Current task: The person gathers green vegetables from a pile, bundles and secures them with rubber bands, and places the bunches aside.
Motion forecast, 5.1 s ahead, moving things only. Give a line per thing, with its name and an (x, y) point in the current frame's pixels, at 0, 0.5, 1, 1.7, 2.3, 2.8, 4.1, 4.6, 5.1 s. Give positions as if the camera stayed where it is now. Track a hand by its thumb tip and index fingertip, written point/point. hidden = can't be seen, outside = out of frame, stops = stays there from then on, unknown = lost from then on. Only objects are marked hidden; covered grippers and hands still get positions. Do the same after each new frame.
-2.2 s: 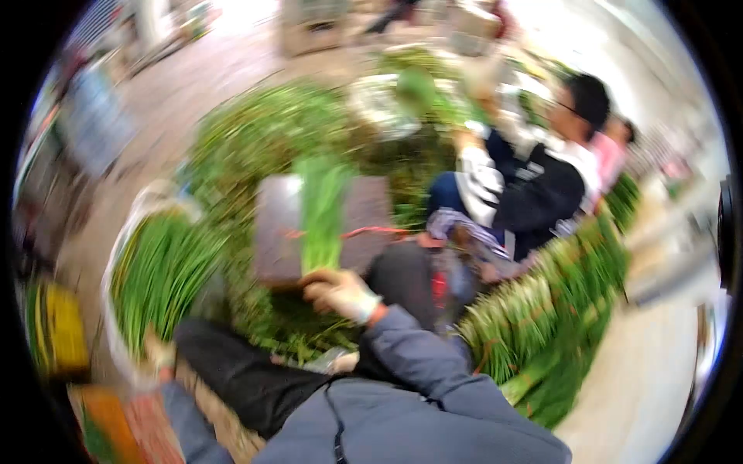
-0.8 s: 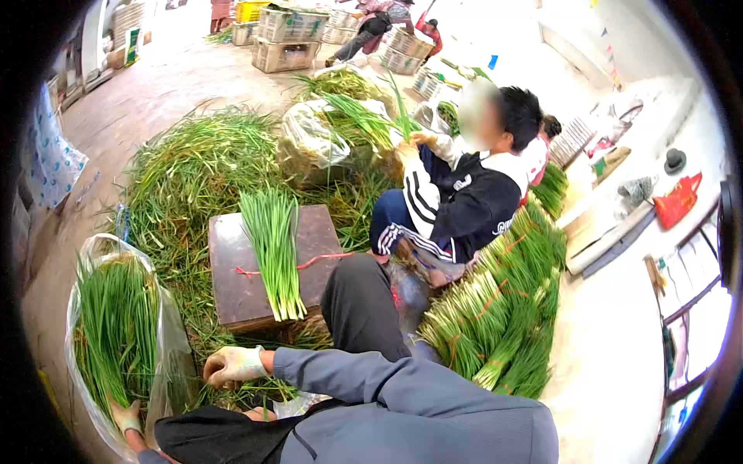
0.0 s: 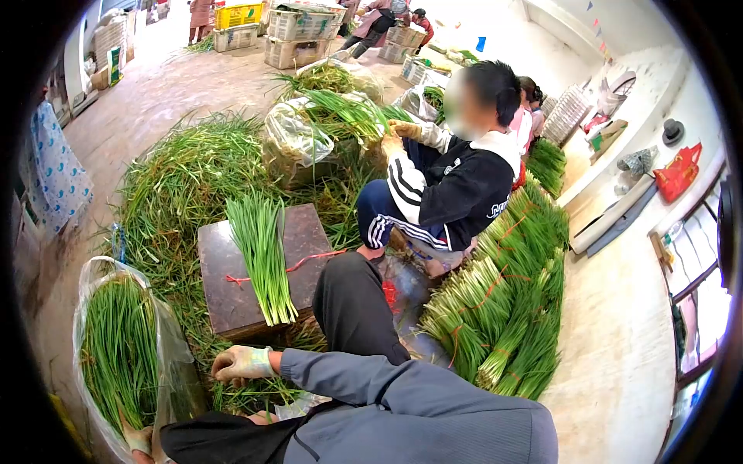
bunch of long green chives: (114, 369) (91, 354) (103, 368) (120, 347) (113, 352) (122, 359) (103, 349) (128, 274) (149, 333)
left hand: (147, 429)/(119, 408) (115, 408)/(88, 391) (137, 392)/(127, 394) (123, 390)/(132, 386) (134, 378)/(131, 375) (138, 381)/(143, 376) (122, 403)/(121, 400) (127, 397)/(123, 402) (171, 380)/(166, 349)
right hand: (218, 377)/(216, 374) (207, 375)/(203, 373) (137, 399)/(141, 399) (150, 375)/(149, 370) (149, 395)/(147, 387) (151, 381)/(148, 378) (137, 376)/(134, 362) (183, 314)/(165, 301) (226, 358)/(200, 326)

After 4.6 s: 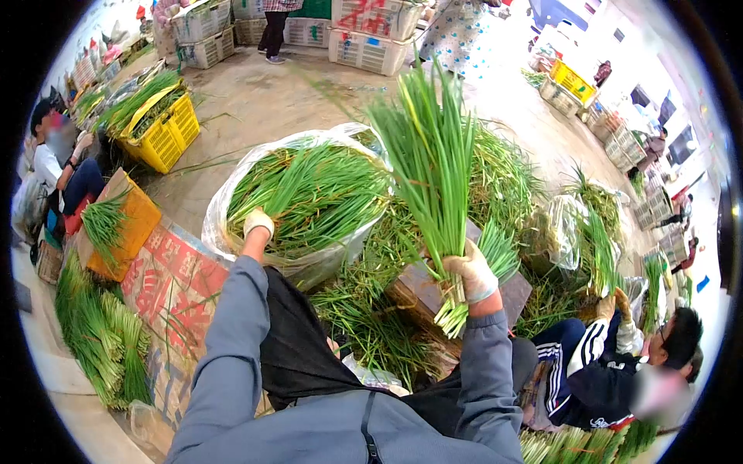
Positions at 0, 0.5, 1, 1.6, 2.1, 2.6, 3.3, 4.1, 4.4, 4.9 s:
bunch of long green chives: (439, 191) (392, 231) (346, 250) (367, 243) (294, 240) (341, 239) (316, 227) (310, 238) stops
left hand: (269, 214)/(259, 210) (381, 277)/(383, 252) (345, 214)/(346, 218) (377, 254)/(384, 231) (259, 191)/(270, 186) (342, 209)/(349, 198) (308, 184)/(314, 191) (275, 183)/(281, 193) (290, 184)/(296, 193) (286, 195)/(293, 201)
right hand: (447, 262)/(437, 237) (407, 309)/(423, 274) (404, 344)/(412, 339) (387, 301)/(392, 279) (405, 354)/(406, 340) (381, 296)/(379, 271) (401, 356)/(397, 345) (441, 319)/(440, 317) (422, 312)/(420, 304) (422, 320)/(419, 315)

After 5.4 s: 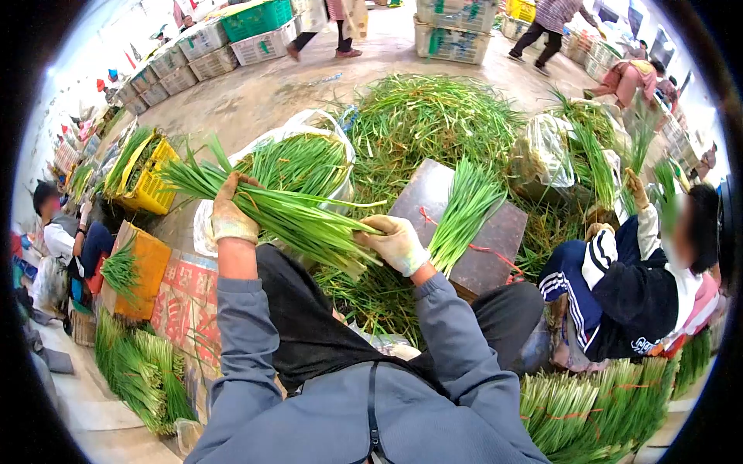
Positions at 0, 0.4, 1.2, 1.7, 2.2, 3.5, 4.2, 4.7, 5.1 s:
bunch of long green chives: (269, 211) (268, 215) (269, 213) (292, 222) (293, 212) (342, 234) (279, 207) (296, 207) (253, 209)
left hand: (228, 175)/(237, 177) (227, 176)/(236, 181) (235, 171)/(240, 172) (252, 182)/(260, 185) (252, 183)/(261, 186) (341, 218)/(355, 212) (264, 175)/(266, 178) (262, 178)/(274, 181) (219, 193)/(232, 184)
right hand: (357, 239)/(356, 219) (370, 231)/(369, 223) (380, 260)/(384, 226) (376, 258)/(374, 258) (374, 222)/(380, 228) (345, 260)/(340, 257) (359, 257)/(356, 251) (335, 251)/(334, 231) (373, 332)/(373, 314)

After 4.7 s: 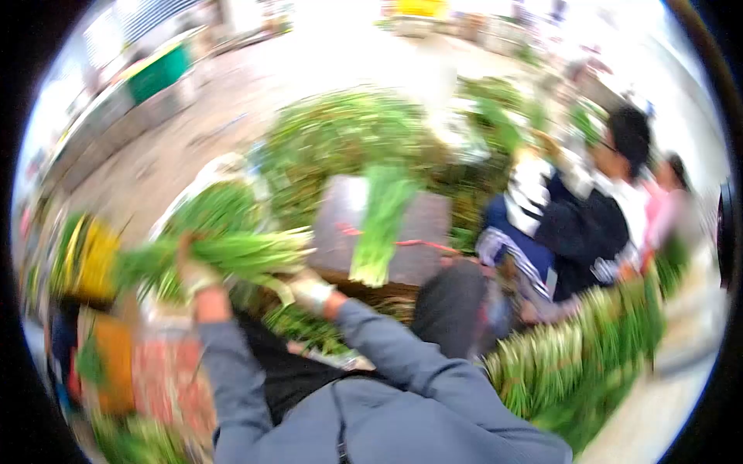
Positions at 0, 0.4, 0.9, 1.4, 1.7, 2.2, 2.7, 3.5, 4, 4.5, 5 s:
bunch of long green chives: (221, 253) (185, 267) (204, 266) (219, 277) (209, 276) (209, 274) (214, 269) (200, 272) (201, 276) (236, 280) (248, 277)
left hand: (184, 234)/(195, 233) (151, 259)/(160, 248) (164, 257)/(176, 251) (183, 262)/(194, 258) (173, 271)/(183, 265) (174, 271)/(185, 262) (176, 267)/(189, 255) (163, 277)/(175, 259) (165, 280)/(175, 266) (207, 257)/(223, 254) (233, 262)/(243, 246)
right hand: (266, 284)/(260, 266) (332, 351)/(326, 335) (296, 265)/(300, 250) (276, 286)/(274, 275) (309, 276)/(309, 277) (289, 284)/(281, 285) (283, 275)/(282, 274) (269, 285)/(267, 265) (318, 316)/(302, 293) (282, 290)/(275, 279) (293, 284)/(294, 267)

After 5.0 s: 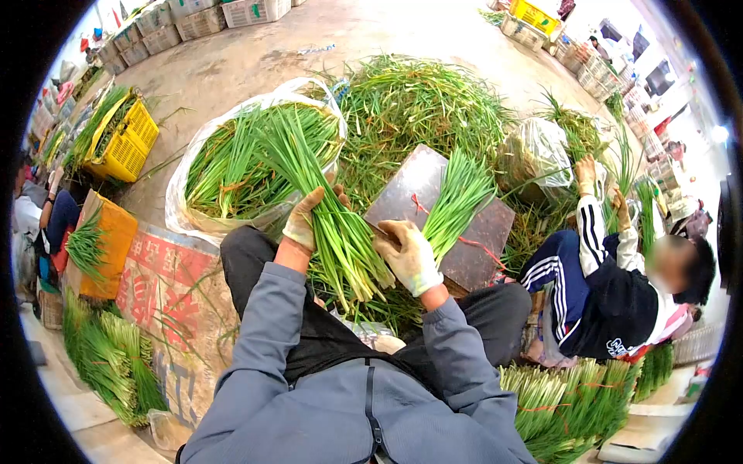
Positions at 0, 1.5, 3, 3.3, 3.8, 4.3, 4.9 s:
bunch of long green chives: (325, 212) (313, 206) (328, 223) (298, 212) (269, 195) (277, 195) (284, 198)
left hand: (317, 190)/(332, 176) (307, 200)/(326, 185) (335, 217)/(343, 215) (290, 185)/(285, 171) (252, 168)/(250, 163) (256, 170)/(254, 168) (261, 169)/(270, 169)
right hand: (378, 242)/(384, 224) (370, 235)/(371, 227) (389, 234)/(376, 243) (501, 264)/(479, 287) (394, 257)/(394, 247) (364, 248)/(384, 227) (400, 248)/(405, 241)

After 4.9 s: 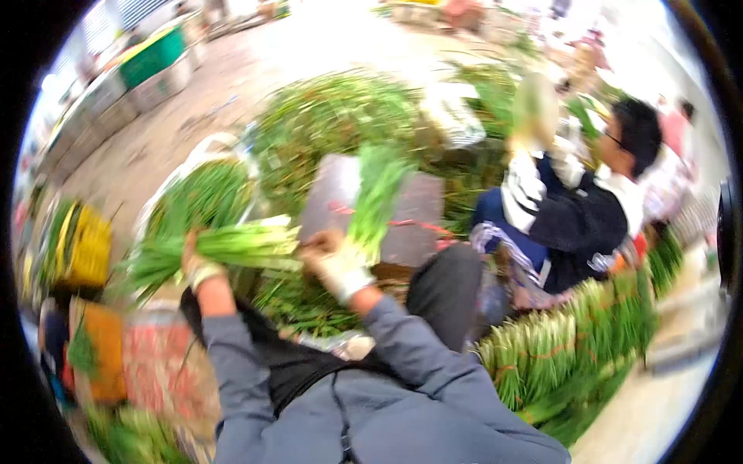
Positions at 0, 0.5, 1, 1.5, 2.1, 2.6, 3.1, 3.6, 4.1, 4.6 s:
bunch of long green chives: (215, 249) (206, 244) (200, 246) (208, 250) (215, 245) (215, 244) (214, 245) (218, 247) (333, 241) (381, 195)
left hand: (188, 232)/(196, 230) (173, 236)/(181, 229) (182, 230)/(186, 229) (176, 239)/(184, 234) (185, 235)/(193, 230) (186, 236)/(198, 231) (191, 232)/(203, 227) (225, 233)/(229, 233) (346, 248)/(349, 240) (373, 228)/(350, 210)
right hand: (305, 254)/(312, 246) (273, 248)/(279, 236) (268, 241)/(270, 235) (298, 263)/(297, 252) (266, 258)/(270, 249) (278, 264)/(277, 266) (257, 254)/(257, 251) (283, 304)/(292, 233) (332, 320)/(346, 281) (380, 241)/(408, 227)

